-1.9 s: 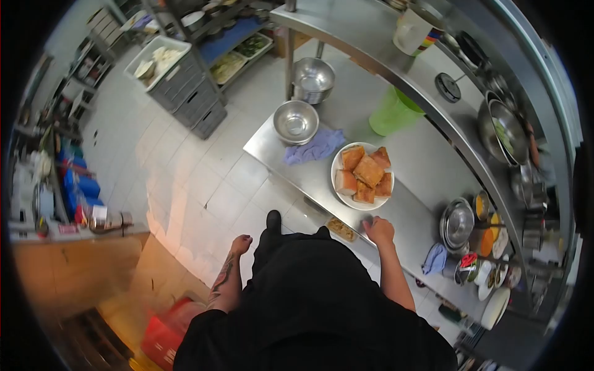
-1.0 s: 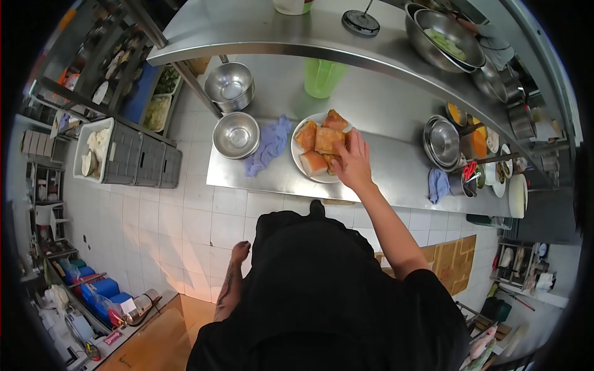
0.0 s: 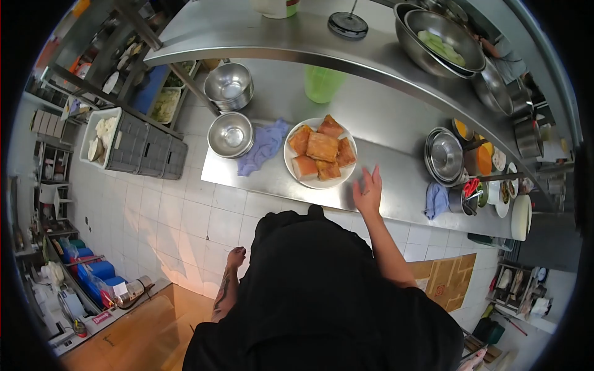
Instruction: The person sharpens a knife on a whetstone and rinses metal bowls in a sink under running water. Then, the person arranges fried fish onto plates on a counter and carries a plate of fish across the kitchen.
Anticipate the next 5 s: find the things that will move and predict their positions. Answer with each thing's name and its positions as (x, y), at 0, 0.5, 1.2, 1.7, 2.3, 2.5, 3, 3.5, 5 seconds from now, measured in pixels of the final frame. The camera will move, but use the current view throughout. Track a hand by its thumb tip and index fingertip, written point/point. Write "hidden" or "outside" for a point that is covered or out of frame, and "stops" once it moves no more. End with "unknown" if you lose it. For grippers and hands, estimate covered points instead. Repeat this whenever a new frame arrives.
blue cloth: (264, 147) (264, 147) (263, 152) (260, 155) (268, 152) (270, 149) (266, 159) (263, 157) (273, 176)
left hand: (244, 248)/(244, 247) (260, 199)/(266, 201) (269, 180)/(269, 165) (252, 163)/(249, 154) (273, 172)/(275, 154) (273, 170)/(275, 153) (267, 178)/(266, 164) (265, 176)/(263, 161) (299, 249)/(292, 243)
right hand: (356, 183)/(364, 170) (359, 204)/(366, 188) (351, 200)/(364, 189) (349, 200)/(363, 189) (349, 200)/(362, 190) (350, 200)/(360, 194) (402, 203)/(402, 199) (426, 206)/(434, 198) (375, 313)/(376, 309)

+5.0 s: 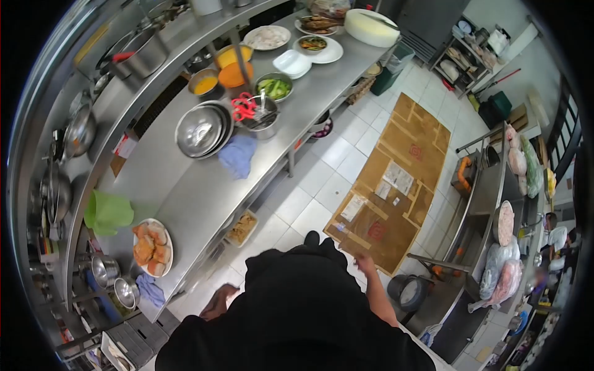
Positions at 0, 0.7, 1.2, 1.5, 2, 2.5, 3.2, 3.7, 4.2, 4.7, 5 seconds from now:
round white plate of fried fish: (317, 25) (317, 25) (317, 25) (318, 25) (317, 28) (324, 19) (412, 104) (400, 83) (377, 56) (364, 52) (359, 50)
small golden fried fish: hidden hidden (330, 22) (326, 23) (325, 29) (332, 22) (431, 102) (414, 83) (386, 60) (370, 58) (364, 57)
long dark fried fish: hidden (319, 25) (319, 25) (320, 26) (319, 29) (325, 19) (410, 98) (398, 83) (375, 52) (362, 48) (358, 47)
left hand: (241, 293)/(237, 294) (336, 123)/(338, 122) (332, 92)/(331, 92) (341, 109)/(337, 111) (406, 154)/(403, 157) (412, 156)/(408, 158) (447, 117)/(431, 120) (423, 101)/(416, 100) (388, 69)/(379, 68) (361, 58)/(356, 61) (334, 51)/(333, 58)
right hand: (357, 259)/(355, 255) (373, 160)/(371, 159) (362, 50)/(358, 51) (336, 30)/(333, 31) (333, 33)/(330, 31) (343, 24)/(340, 23) (418, 88)/(410, 89) (409, 66)/(404, 68) (397, 53)/(388, 49) (385, 52)/(377, 50) (380, 54)/(375, 51)

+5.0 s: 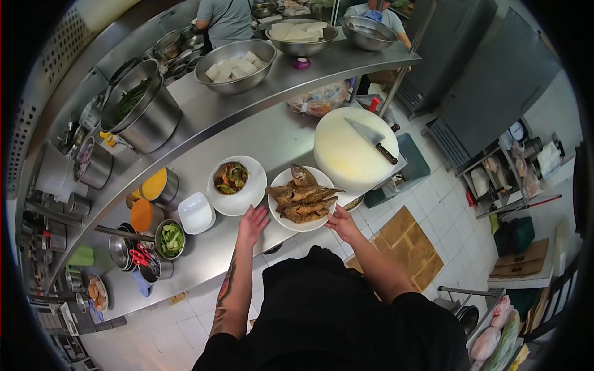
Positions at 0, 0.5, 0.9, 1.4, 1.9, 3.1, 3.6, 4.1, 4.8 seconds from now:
small square white dish: hidden hidden hidden hidden hidden (212, 318) (246, 239) (244, 234) (244, 234)
left hand: (249, 207)/(257, 207) (214, 305)/(217, 302) (179, 308)/(183, 306) (169, 295)/(173, 290) (181, 285)/(181, 281) (211, 329)/(213, 332) (233, 253)/(232, 256) (281, 200)/(278, 193) (291, 182)/(287, 177)
right hand: (328, 216)/(328, 203) (331, 205)/(341, 194) (319, 218)/(331, 200) (335, 253)/(341, 244) (333, 297)/(339, 296) (352, 256)/(354, 252) (345, 211)/(345, 210) (326, 194)/(323, 189) (327, 213)/(324, 207)

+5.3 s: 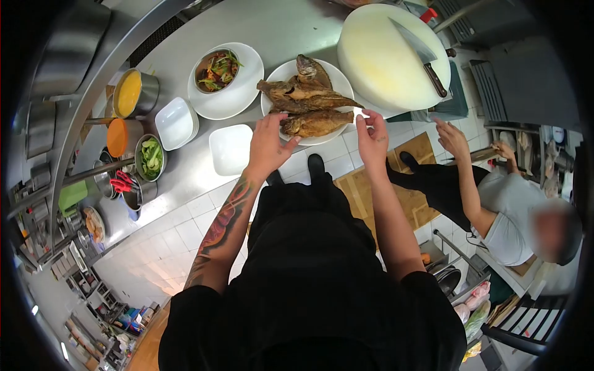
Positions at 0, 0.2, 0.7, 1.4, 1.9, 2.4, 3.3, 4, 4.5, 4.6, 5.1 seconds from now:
small golden fried fish: (316, 123) (318, 123) (317, 122) (304, 131) (240, 153) (226, 154) stops
split golden fried fish: hidden hidden hidden (305, 123) (305, 123) (305, 123) (305, 123) (305, 123) (308, 126) (308, 125) (318, 123)
long dark fried fish: (306, 96) (306, 96) (306, 96) (306, 96) (306, 96) (306, 96) (299, 104) (267, 106) (278, 104) stops
left hand: (296, 138)/(286, 117) (298, 142)/(290, 120) (296, 142)/(287, 120) (282, 149)/(273, 123) (220, 166)/(214, 142) (270, 118)/(271, 88) (300, 127)/(291, 88) (270, 135)/(257, 111) (303, 131)/(296, 124) (298, 128)/(295, 126) (293, 124)/(299, 127)
right hand: (360, 118)/(363, 113) (359, 112)/(361, 101) (360, 121)/(364, 112) (338, 136)/(343, 124) (272, 170)/(272, 156) (359, 131)/(365, 124) (328, 96)/(332, 84) (328, 91)/(323, 80) (357, 123)/(356, 107) (358, 122)/(357, 108) (355, 131)/(351, 115)

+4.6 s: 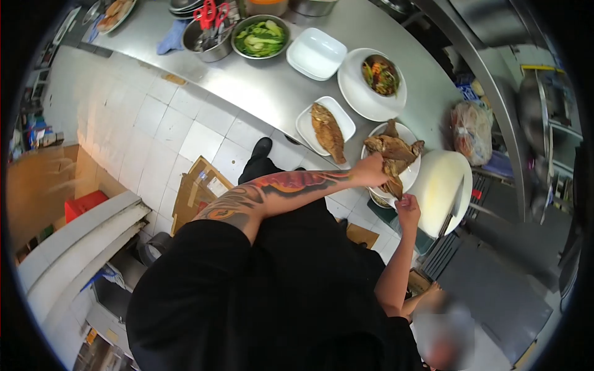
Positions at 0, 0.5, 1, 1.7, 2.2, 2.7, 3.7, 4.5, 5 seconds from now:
small square white dish: (325, 126) (325, 126) (325, 126) (325, 126) (312, 127) (195, 138) (52, 185) (29, 121) hidden
small golden fried fish: (328, 132) (328, 132) (328, 132) (338, 119) (324, 120) (197, 127) (50, 181) (29, 118) hidden
split golden fried fish: (392, 180) (394, 184) (333, 128) (327, 133) (314, 135) (192, 150) (53, 187) (28, 123) hidden
left hand: (385, 174)/(379, 168) (387, 169)/(384, 173) (333, 98)/(322, 96) (301, 125)/(302, 123) (288, 130)/(289, 128) (175, 153)/(179, 145) (57, 196)/(58, 194) (30, 130)/(31, 128) unknown
right hand: (397, 202)/(404, 196) (400, 209)/(408, 200) (343, 154)/(355, 145) (391, 196)/(385, 192) (398, 194)/(385, 185) (333, 182)/(321, 181) (190, 126)/(197, 127) (59, 65)/(61, 64) unknown

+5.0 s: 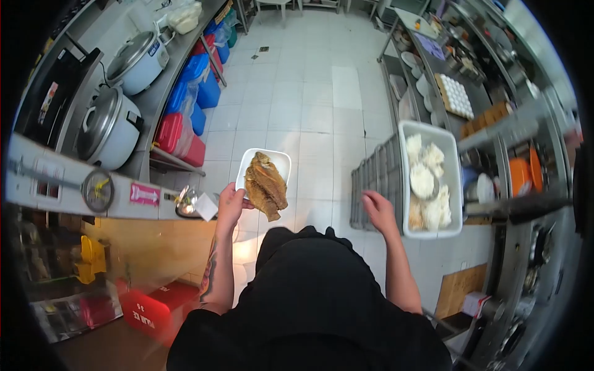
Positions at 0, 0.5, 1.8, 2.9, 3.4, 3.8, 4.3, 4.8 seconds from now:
small square white dish: (264, 177) (312, 48) outside outside hidden hidden hidden hidden
small golden fried fish: (270, 180) (314, 56) outside outside hidden hidden hidden hidden
split golden fried fish: (261, 193) (300, 59) outside outside hidden hidden hidden hidden
left hand: (242, 189)/(246, 186) (294, 48)/(296, 53) outside outside (357, 18)/(361, 23) (353, 15)/(358, 20) (346, 27)/(351, 28) (375, 103)/(382, 102)
right hand: (365, 200)/(363, 195) (329, 53)/(323, 53) outside outside outside outside (267, 59)/(263, 65) (252, 100)/(248, 105)

